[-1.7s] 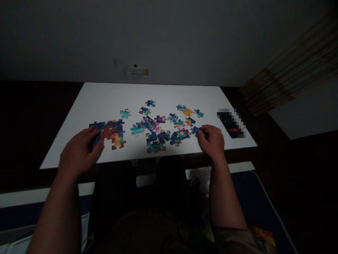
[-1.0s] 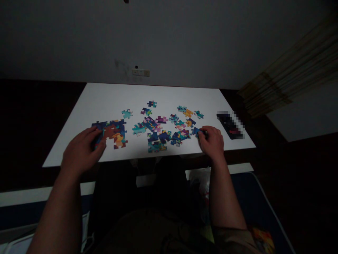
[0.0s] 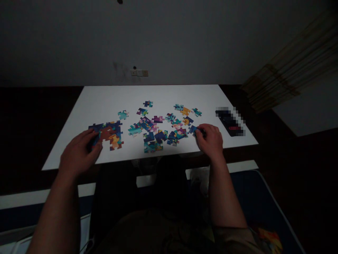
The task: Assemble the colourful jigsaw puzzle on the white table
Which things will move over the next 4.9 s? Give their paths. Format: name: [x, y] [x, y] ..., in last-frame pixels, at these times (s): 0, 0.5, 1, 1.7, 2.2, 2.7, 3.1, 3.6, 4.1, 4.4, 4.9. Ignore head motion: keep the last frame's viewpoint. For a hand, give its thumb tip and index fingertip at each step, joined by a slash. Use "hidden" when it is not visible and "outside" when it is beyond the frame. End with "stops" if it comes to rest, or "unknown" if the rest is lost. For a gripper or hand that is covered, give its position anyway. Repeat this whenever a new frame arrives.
purple and teal puzzle piece: [193, 130] [193, 130] [193, 130] [196, 130] [199, 127] [212, 127] [212, 126] [212, 125] [207, 125] stops
right hand: [198, 131]/[195, 129] [198, 131]/[195, 129] [199, 131]/[196, 129] [194, 134]/[195, 128] [200, 130]/[200, 125] [209, 128]/[210, 122] [208, 129]/[213, 122] [209, 129]/[214, 123] [213, 130]/[210, 127] [207, 130]/[207, 126] [206, 130]/[207, 126]

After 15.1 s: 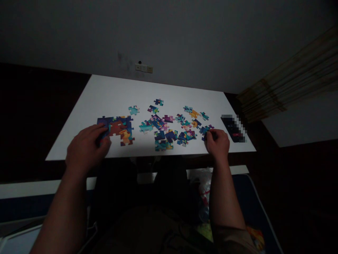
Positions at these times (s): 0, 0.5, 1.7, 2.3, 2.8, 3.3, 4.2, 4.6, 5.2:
dark blue puzzle piece: [204, 131] [204, 130] [208, 130] [179, 135] [151, 136] [147, 132] [142, 126] [140, 127] [148, 138]
right hand: [209, 133]/[207, 132] [209, 134]/[207, 132] [209, 132]/[211, 130] [179, 134]/[179, 131] [148, 137]/[148, 133] unknown

